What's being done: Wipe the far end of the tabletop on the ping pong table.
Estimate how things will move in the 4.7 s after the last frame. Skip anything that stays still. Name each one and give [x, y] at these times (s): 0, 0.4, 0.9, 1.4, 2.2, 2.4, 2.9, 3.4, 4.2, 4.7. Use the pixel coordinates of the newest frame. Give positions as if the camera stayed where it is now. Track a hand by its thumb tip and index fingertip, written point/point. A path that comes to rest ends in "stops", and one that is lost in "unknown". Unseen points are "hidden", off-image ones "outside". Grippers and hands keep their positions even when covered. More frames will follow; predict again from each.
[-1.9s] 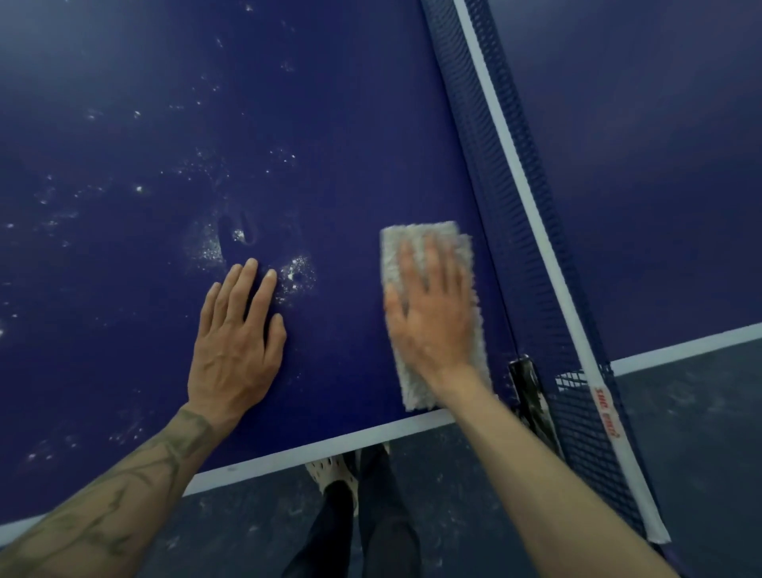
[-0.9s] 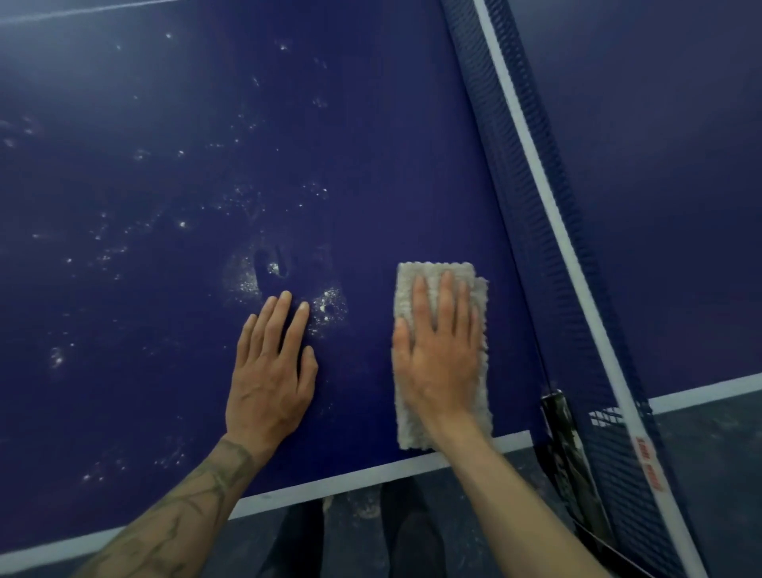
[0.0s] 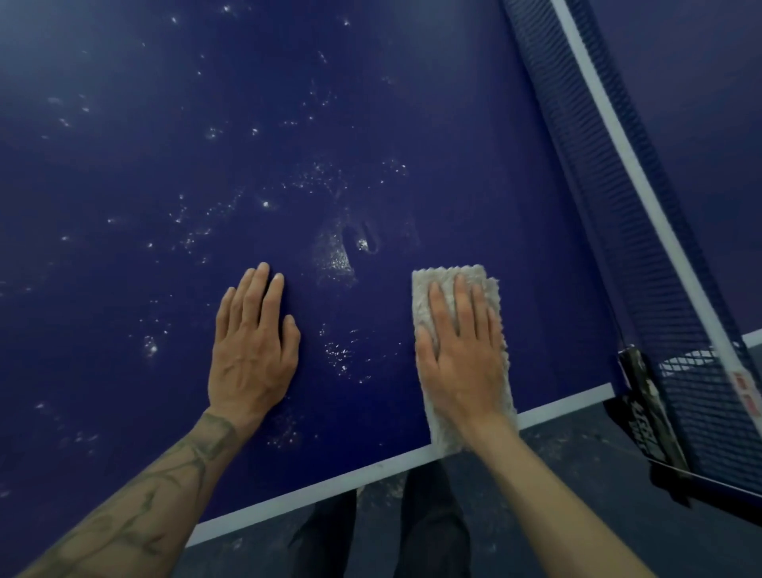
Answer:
folded grey cleaning cloth: [463, 358] [397, 377] [387, 321] [369, 276] [431, 168] [372, 147] [382, 94] [389, 63] [288, 73] [267, 48]
left hand: [283, 316]/[269, 277] [276, 316]/[270, 277] [277, 313]/[270, 274] [267, 245]/[251, 212] [272, 167]/[253, 138] [275, 169]/[255, 138] [273, 170]/[253, 140] [272, 171]/[254, 142] [273, 175]/[255, 143] [214, 193]/[192, 165]
right hand: [426, 327]/[445, 281] [353, 355]/[359, 304] [341, 306]/[340, 256] [320, 263]/[315, 215] [392, 143]/[402, 99] [330, 122]/[340, 76] [343, 66]/[357, 22] [352, 31]/outside [237, 60]/[226, 16] [214, 28]/outside

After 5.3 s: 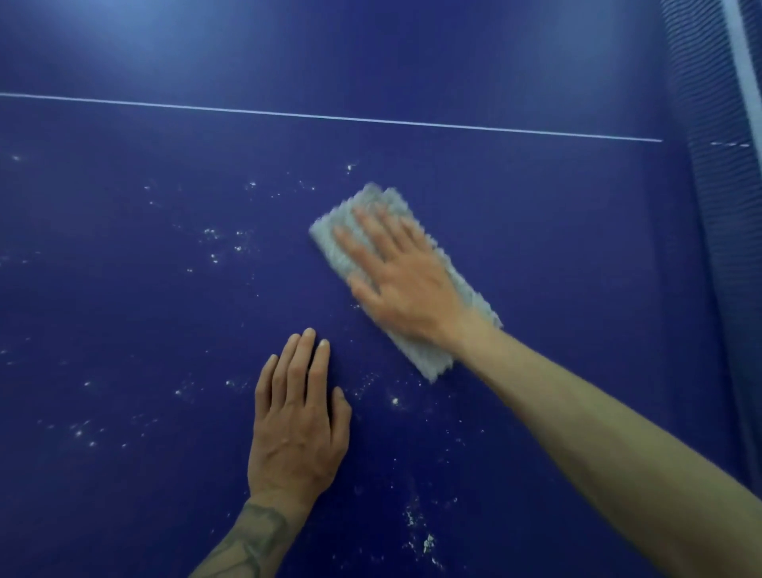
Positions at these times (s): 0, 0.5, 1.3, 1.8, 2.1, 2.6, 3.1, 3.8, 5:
folded grey cleaning cloth: [404, 279] [414, 356] [495, 376] [489, 459] [493, 434] [526, 447] [513, 521] outside outside
left hand: [331, 389]/[314, 345] [330, 391]/[313, 346] [327, 391]/[312, 345] [325, 392]/[313, 349] [315, 424]/[307, 380] [304, 521]/[298, 465] [301, 522]/[296, 466] [296, 537]/[294, 483] outside/[266, 571]
right hand: [353, 271]/[343, 220] [364, 340]/[362, 284] [447, 351]/[453, 297] [437, 432]/[437, 377] [451, 394]/[472, 341] [486, 402]/[513, 352] [470, 478]/[487, 420] [453, 527]/[482, 471] outside

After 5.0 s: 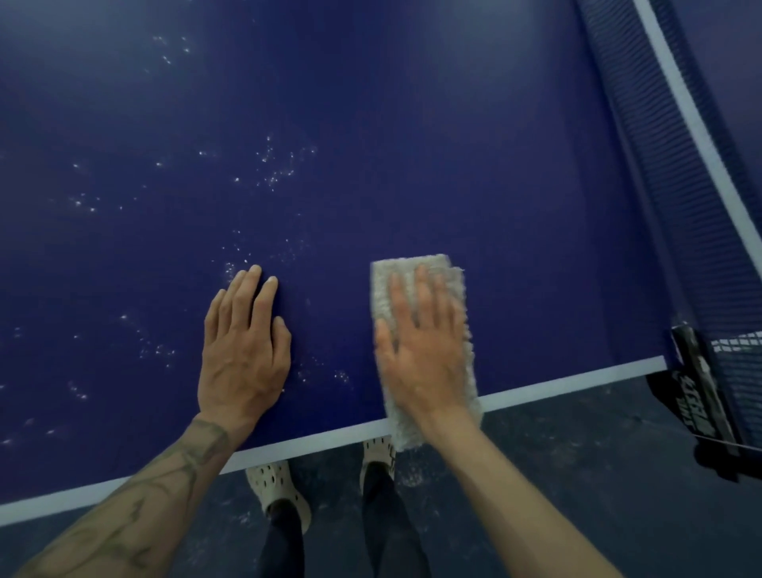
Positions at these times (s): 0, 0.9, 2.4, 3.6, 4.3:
folded grey cleaning cloth: [425, 349] [350, 362] [246, 293] [261, 222] [308, 126]
left hand: [273, 319]/[265, 281] [146, 341]/[139, 300] [127, 257]/[116, 223] [136, 185]/[120, 152] [143, 121]/[123, 91]
right hand: [383, 320]/[401, 270] [309, 334]/[324, 282] [197, 280]/[192, 229] [211, 214]/[204, 164] [264, 103]/[268, 59]

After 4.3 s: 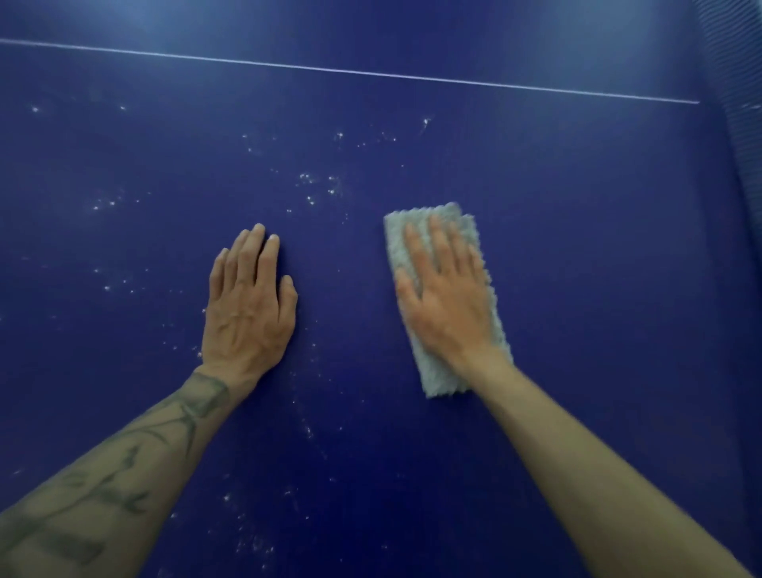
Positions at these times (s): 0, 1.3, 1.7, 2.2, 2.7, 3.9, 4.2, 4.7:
folded grey cleaning cloth: [446, 299] [411, 156] [414, 169] [372, 181] [333, 169] [302, 242] [286, 185] [304, 247]
left hand: [279, 276]/[264, 238] [278, 280]/[263, 240] [276, 279]/[263, 241] [276, 281]/[262, 243] [279, 284]/[264, 243] [175, 328]/[157, 286] stops
right hand: [405, 268]/[416, 221] [373, 121]/[392, 82] [376, 143]/[386, 100] [328, 162]/[332, 117] [285, 151]/[281, 106] [254, 217]/[260, 169] [239, 153]/[256, 106] [259, 217]/[273, 168]

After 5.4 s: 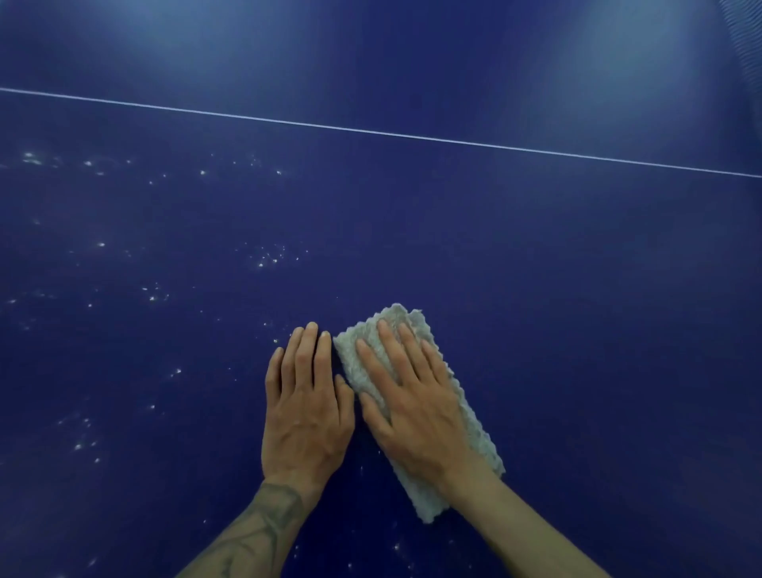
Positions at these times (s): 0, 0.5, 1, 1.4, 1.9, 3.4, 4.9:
folded grey cleaning cloth: [418, 409] [422, 447] [484, 469] [532, 498] [533, 524] outside outside
left hand: [330, 378]/[315, 339] [325, 378]/[316, 339] [328, 379]/[318, 344] [323, 512]/[309, 458] [329, 529]/[311, 470] [326, 532]/[312, 475] outside/[317, 537]
right hand: [369, 388]/[370, 335] [378, 413]/[389, 360] [443, 426]/[467, 375] [491, 455]/[507, 401] [487, 479]/[504, 425] [537, 553]/[557, 494] outside/[476, 529]

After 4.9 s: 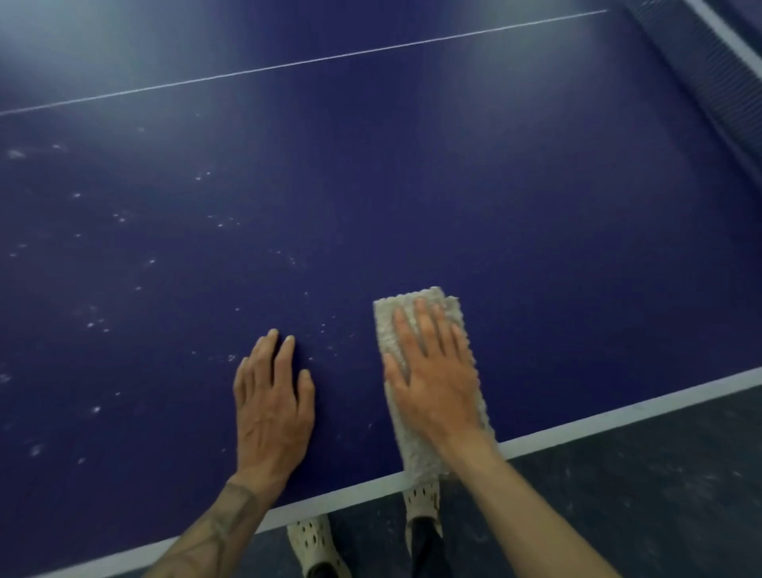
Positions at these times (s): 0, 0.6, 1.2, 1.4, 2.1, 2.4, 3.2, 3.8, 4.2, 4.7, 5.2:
folded grey cleaning cloth: [432, 384] [377, 407] [363, 352] [290, 348] [278, 318] [303, 242] [265, 232] [248, 201] [209, 171] [191, 149] [199, 163]
left hand: [299, 374]/[284, 344] [200, 380]/[191, 347] [199, 381]/[194, 348] [200, 379]/[197, 346] [175, 272]/[163, 248] [180, 264]/[170, 242] stops
right hand: [393, 355]/[406, 308] [340, 368]/[361, 322] [331, 316]/[356, 275] [254, 319]/[266, 275] [237, 305]/[232, 263] [270, 217]/[285, 180] [227, 225]/[222, 191] [210, 194]/[206, 161] [168, 158]/[167, 126] [146, 137]/[145, 105] [155, 153]/[155, 120]

